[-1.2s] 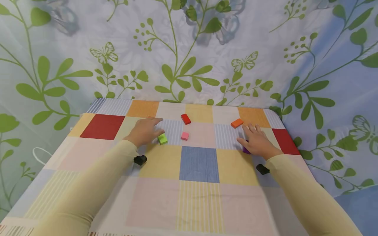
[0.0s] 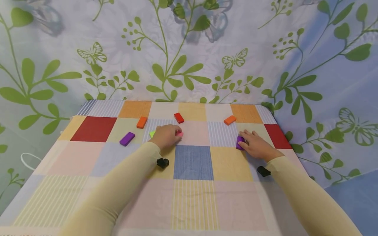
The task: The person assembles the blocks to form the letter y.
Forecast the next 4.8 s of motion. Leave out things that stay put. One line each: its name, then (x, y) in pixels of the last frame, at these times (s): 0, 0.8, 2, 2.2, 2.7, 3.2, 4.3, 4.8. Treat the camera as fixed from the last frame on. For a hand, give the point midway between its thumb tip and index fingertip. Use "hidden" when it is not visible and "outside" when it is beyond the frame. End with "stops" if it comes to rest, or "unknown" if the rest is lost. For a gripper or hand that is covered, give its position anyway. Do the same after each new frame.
small pink block: (180, 134) (186, 135) (194, 137) stops
purple block: (240, 143) (240, 143) (240, 143) (240, 143) (240, 144) (235, 141) (212, 131) (206, 130)
left hand: (183, 135) (190, 135) (197, 137) stops
right hand: (242, 139) (242, 140) (242, 144) (243, 145) (243, 145) (238, 141) (214, 132) (209, 131)

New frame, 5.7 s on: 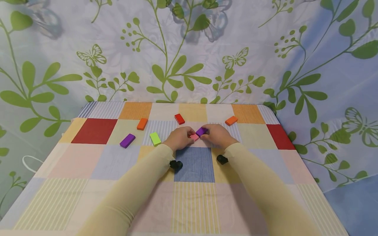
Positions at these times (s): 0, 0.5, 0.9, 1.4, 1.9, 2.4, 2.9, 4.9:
right hand: (205, 133) (204, 133) (204, 133) (204, 134) (204, 133) (212, 129) (228, 123) (231, 123)

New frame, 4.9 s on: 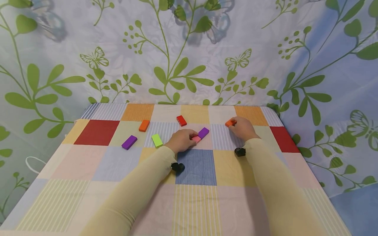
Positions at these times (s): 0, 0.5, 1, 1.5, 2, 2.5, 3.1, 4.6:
orange block: (230, 123) (222, 123) (215, 123) (211, 125) stops
right hand: (233, 125) (225, 124) (218, 125) (214, 127) (213, 128) (213, 129) (213, 129) (204, 141)

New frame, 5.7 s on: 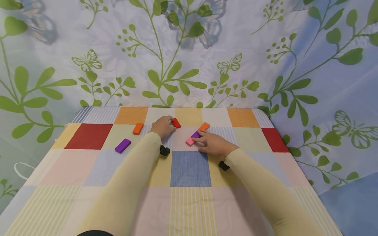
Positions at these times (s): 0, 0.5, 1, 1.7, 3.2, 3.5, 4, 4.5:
red block: (176, 123) (176, 123) (176, 123) (175, 123) (183, 133) stops
left hand: (177, 125) (177, 125) (177, 125) (176, 125) (184, 136) stops

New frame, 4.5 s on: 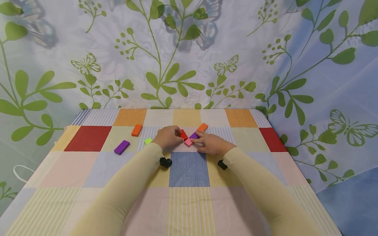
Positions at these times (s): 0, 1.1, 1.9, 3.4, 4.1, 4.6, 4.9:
left hand: (184, 138) (185, 138) (181, 134) (139, 132) stops

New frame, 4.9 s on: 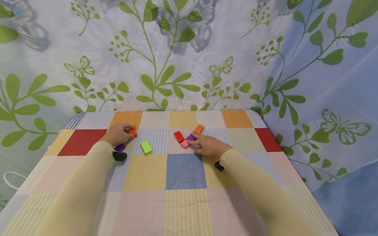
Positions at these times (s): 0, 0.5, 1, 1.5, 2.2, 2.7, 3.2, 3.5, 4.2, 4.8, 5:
orange block: (133, 132) (135, 131) (138, 130) (144, 128) (153, 128) (160, 128) (165, 129) (168, 128) stops
left hand: (136, 133) (137, 132) (141, 131) (147, 129) (156, 128) (162, 129) (168, 130) (170, 130) stops

